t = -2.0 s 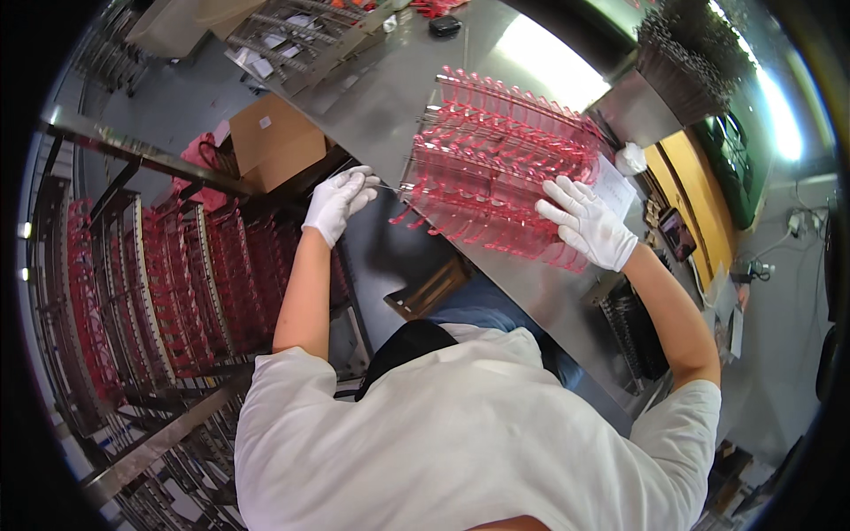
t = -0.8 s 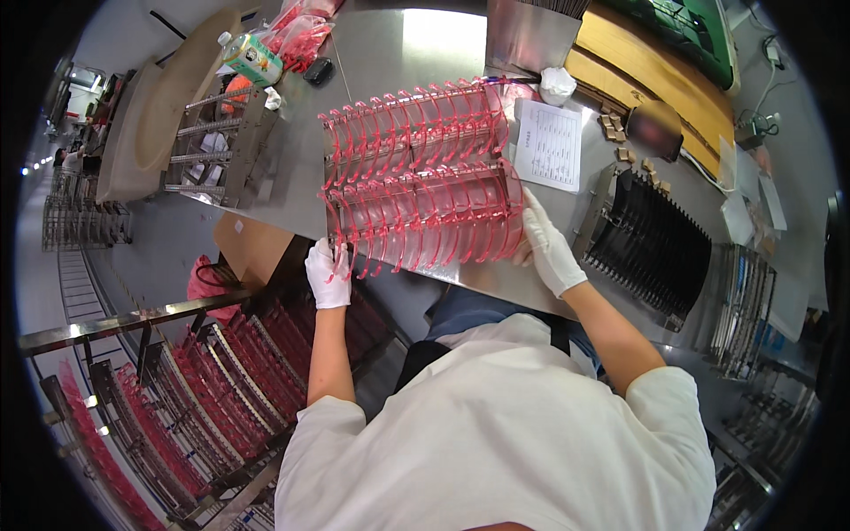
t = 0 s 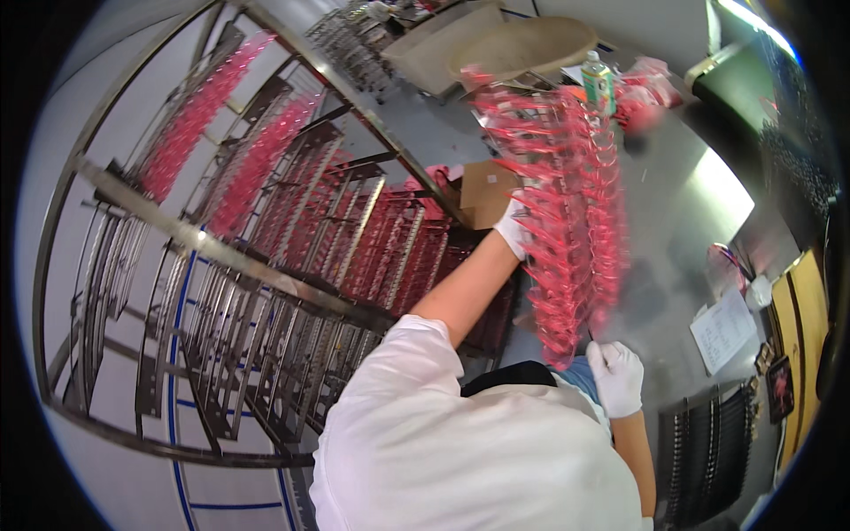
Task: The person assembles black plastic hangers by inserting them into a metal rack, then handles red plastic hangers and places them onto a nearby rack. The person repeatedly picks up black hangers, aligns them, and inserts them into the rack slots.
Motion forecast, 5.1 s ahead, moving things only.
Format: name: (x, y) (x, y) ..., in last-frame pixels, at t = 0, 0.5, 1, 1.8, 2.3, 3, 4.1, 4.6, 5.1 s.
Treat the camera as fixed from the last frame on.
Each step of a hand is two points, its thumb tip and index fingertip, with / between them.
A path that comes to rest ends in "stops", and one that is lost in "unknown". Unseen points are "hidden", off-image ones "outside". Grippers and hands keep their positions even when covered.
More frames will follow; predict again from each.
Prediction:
metal rack of red plastic frames: (560, 212) (432, 339) (457, 407) (479, 428) (485, 431) (492, 404) (453, 398) (450, 376) (450, 376)
left hand: (559, 201)/(571, 190) (428, 318)/(437, 310) (446, 399)/(453, 398) (478, 417)/(485, 408) (477, 419)/(476, 402) (486, 410)/(464, 391) (466, 434)/(467, 433) (442, 421)/(443, 418) (401, 386)/(382, 367)
right hand: (590, 352)/(599, 359) (609, 344)/(612, 351) (586, 317)/(581, 286) (590, 261)/(558, 238) (602, 270)/(575, 243) (612, 270)/(587, 241) (611, 272)/(587, 245) (583, 265)/(568, 242) (582, 284)/(570, 260)

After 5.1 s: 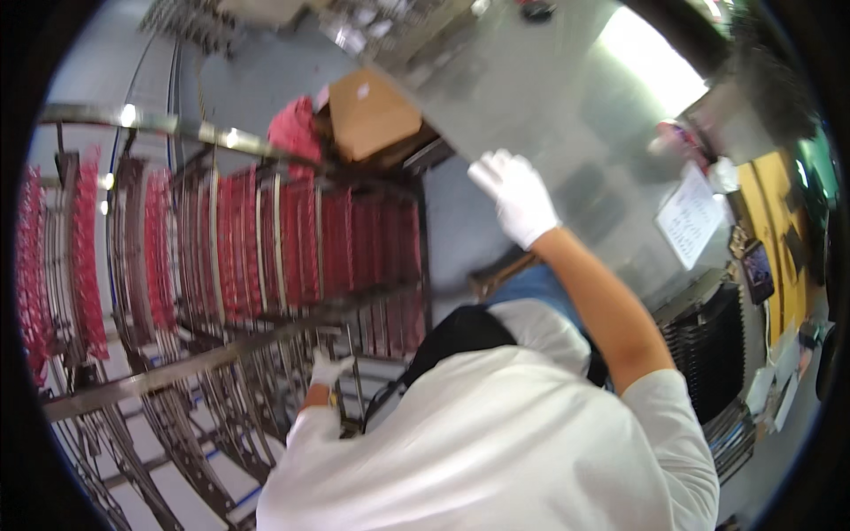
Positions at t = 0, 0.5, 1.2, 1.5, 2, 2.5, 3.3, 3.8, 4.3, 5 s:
empty slotted metal rack: (339, 372) (410, 268) (600, 146) (607, 161) stops
metal rack of black plastic pieces: (704, 356) (704, 356) (703, 357) (703, 357) (703, 357) (689, 346) (708, 354) stops
black wire cross holder with ring: hidden (816, 236) (816, 236) (816, 236) (827, 245) hidden (775, 449) hidden (811, 321) (793, 377)
curved black plastic piece: hidden (801, 263) (801, 263) (801, 263) (801, 256) (754, 478) (702, 475) (719, 447) (715, 392) hidden
curved black plastic piece: hidden (802, 201) (802, 201) (802, 201) (820, 206) hidden (729, 438) (752, 469) (754, 264) (757, 315)
left hand: (353, 361)/(324, 349) (359, 296)/(355, 242) (495, 150)/(514, 126) (490, 163)/(490, 182) (636, 252)/(616, 258) (664, 291)/(679, 267) (759, 404)/(783, 381) (757, 453)/(788, 436) unknown
right hand: (504, 195)/(480, 170) (525, 220)/(524, 182) (733, 425)/(744, 414) (783, 301)/(793, 280) (792, 271)/(805, 252) (731, 483)/(761, 473) (695, 470)/(722, 455) (713, 432)/(737, 412) (710, 392)/(704, 375) (728, 396)/(776, 404)

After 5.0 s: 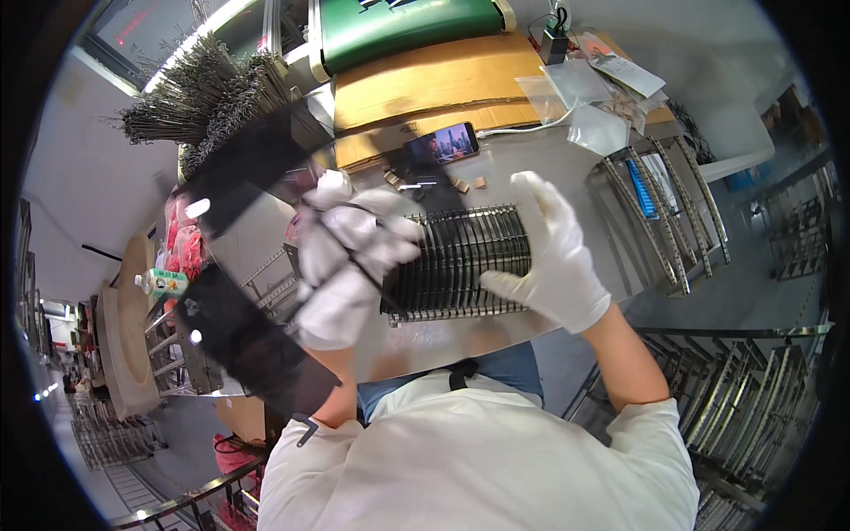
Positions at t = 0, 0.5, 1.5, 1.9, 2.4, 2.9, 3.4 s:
black wire cross holder with ring: (348, 247) (296, 276) (410, 337) (353, 306) (421, 313) (252, 238) hidden
curved black plastic piece: (425, 173) (576, 228) hidden hidden hidden hidden hidden
curved black plastic piece: (246, 166) (267, 157) (473, 300) (564, 239) hidden hidden hidden
curved black plastic piece: (252, 342) (192, 301) (338, 222) (261, 222) (370, 214) (590, 231) (564, 243)
left hand: (347, 246)/(362, 184) (253, 295)/(297, 209) (344, 285)/(447, 304) (285, 271)/(395, 301) (420, 253)/(463, 316) (217, 259)/(249, 216) outside
right hand: (494, 261)/(524, 172) (572, 230)/(560, 214) (496, 311)/(477, 279) (561, 235)/(543, 252) (537, 247)/(549, 186) (588, 241)/(572, 230) (558, 248)/(554, 250)

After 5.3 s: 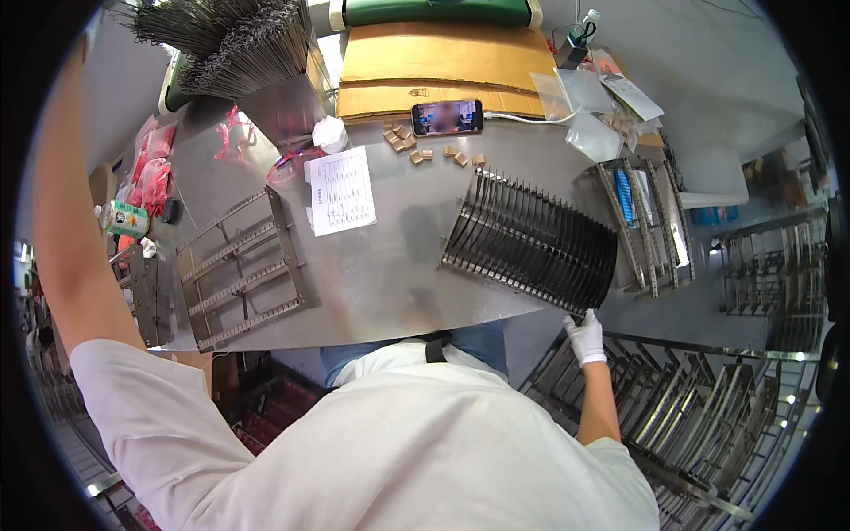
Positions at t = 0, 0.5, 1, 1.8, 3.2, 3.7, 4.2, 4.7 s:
metal rack of black plastic pieces: (531, 240) (524, 234) (524, 234) (524, 234) (527, 240) (514, 258) stops
thin metal locking rod: hidden (323, 170) (369, 209) (450, 221) hidden hidden hidden hidden
right hand: (565, 319)/(578, 299) (544, 259)/(543, 224) (476, 239)/(466, 198) (474, 235)/(476, 185) (582, 298)/(584, 259) (474, 235)/(458, 192) unknown

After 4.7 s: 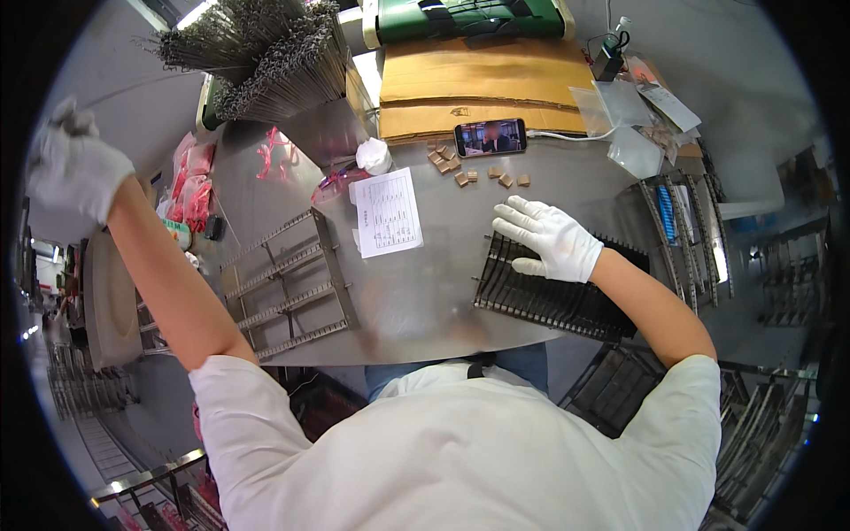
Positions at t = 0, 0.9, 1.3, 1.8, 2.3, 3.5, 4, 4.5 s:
metal rack of black plastic pieces: (560, 281) (560, 281) (560, 281) (560, 281) (555, 277) (558, 274) (577, 293) (533, 265)
thin metal locking rod: hidden (426, 200) (447, 209) (474, 216) hidden hidden hidden hidden
left hand: (58, 116)/(68, 115) (418, 188)/(423, 191) (470, 205)/(471, 210) (443, 198)/(447, 197) (489, 223)/(476, 211) (491, 243)/(481, 221) (484, 289)/(473, 228) (464, 315)/(471, 306)
right hand: (516, 263)/(499, 223) (520, 263)/(501, 221) (520, 261)/(501, 221) (589, 238)/(586, 194) (601, 239)/(596, 209) (614, 214)/(605, 231) (588, 273)/(577, 271) (559, 295)/(556, 273)

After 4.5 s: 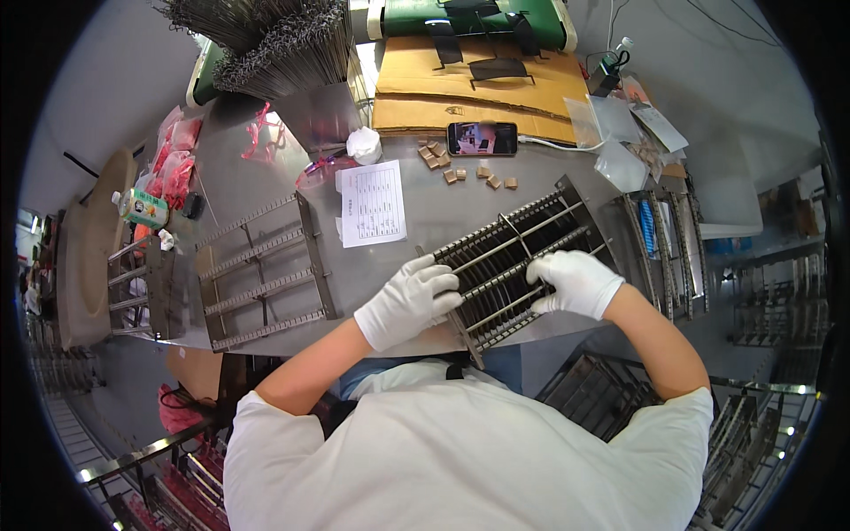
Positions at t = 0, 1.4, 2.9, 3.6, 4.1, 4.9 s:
metal rack of black plastic pieces: (515, 268) (534, 270) (68, 431) hidden hidden hidden
empty slotted metal rack: hidden hidden hidden hidden (674, 214) (499, 266)
left hand: (445, 312)/(454, 304) (503, 356)/(501, 347) (172, 437)/(113, 423) unknown
right hand: (541, 298)/(540, 277) (561, 291)/(571, 290) unknown

